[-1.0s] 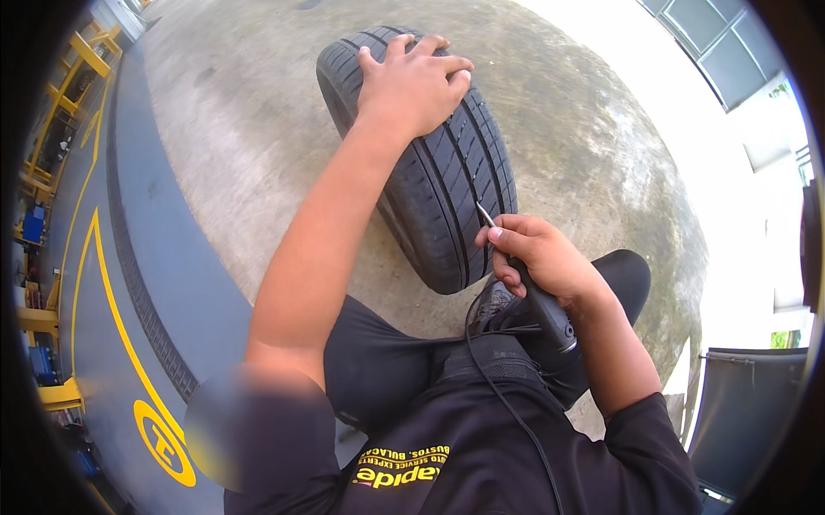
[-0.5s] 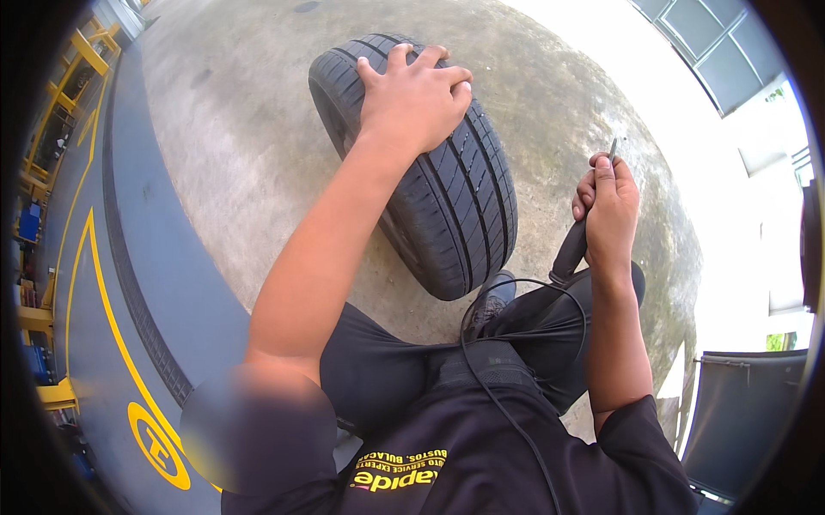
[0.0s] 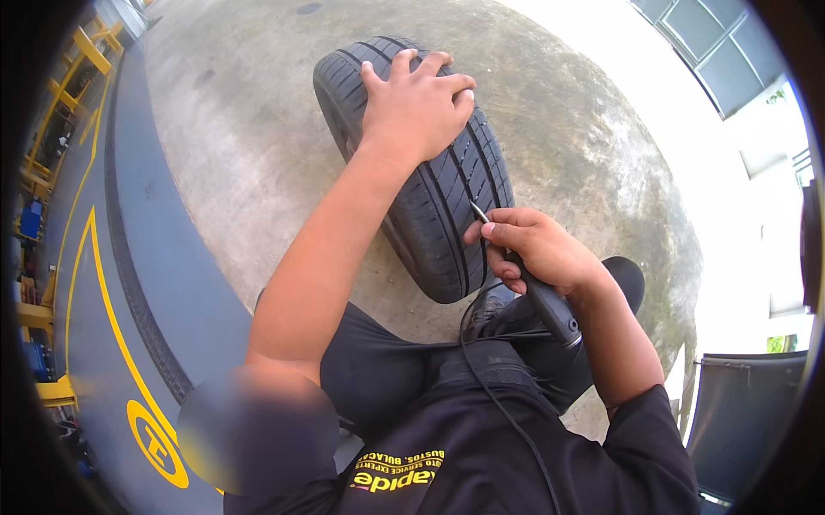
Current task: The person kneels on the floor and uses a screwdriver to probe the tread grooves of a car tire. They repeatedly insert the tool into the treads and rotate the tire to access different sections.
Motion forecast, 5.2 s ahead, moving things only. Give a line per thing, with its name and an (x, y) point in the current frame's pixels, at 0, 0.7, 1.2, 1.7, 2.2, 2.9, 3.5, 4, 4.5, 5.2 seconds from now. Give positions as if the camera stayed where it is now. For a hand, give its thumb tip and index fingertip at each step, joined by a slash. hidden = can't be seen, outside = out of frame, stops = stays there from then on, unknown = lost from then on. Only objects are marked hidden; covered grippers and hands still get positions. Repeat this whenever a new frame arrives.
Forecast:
black car tire: (418, 170) (417, 171) (428, 182) (428, 182) (426, 183) (428, 184) (429, 185) stops
black-handled screwdriver: (531, 282) (561, 248) (560, 291) (574, 277) (611, 239) (580, 250) (577, 208) (576, 210) (574, 186) (575, 202)
left hand: (461, 94)/(460, 81) (476, 105)/(472, 86) (485, 125)/(481, 102) (490, 130)/(486, 106) (489, 130)/(485, 106) (484, 131)/(479, 106) (494, 136)/(487, 114) unknown
right hand: (488, 226)/(473, 243) (566, 165)/(554, 166) (518, 244)/(504, 255) (524, 240)/(510, 255) (582, 178)/(567, 182) (519, 225)/(517, 234) (542, 216)/(538, 220) (548, 218)/(544, 223) (551, 204)/(558, 204) (539, 209)/(550, 212)

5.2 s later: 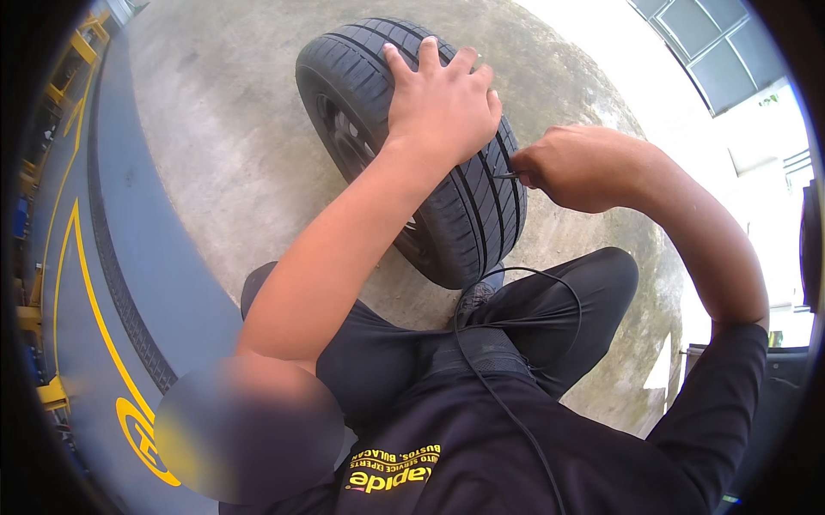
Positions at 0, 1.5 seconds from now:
left hand: (482, 92)/(474, 69) (485, 107)/(471, 95)

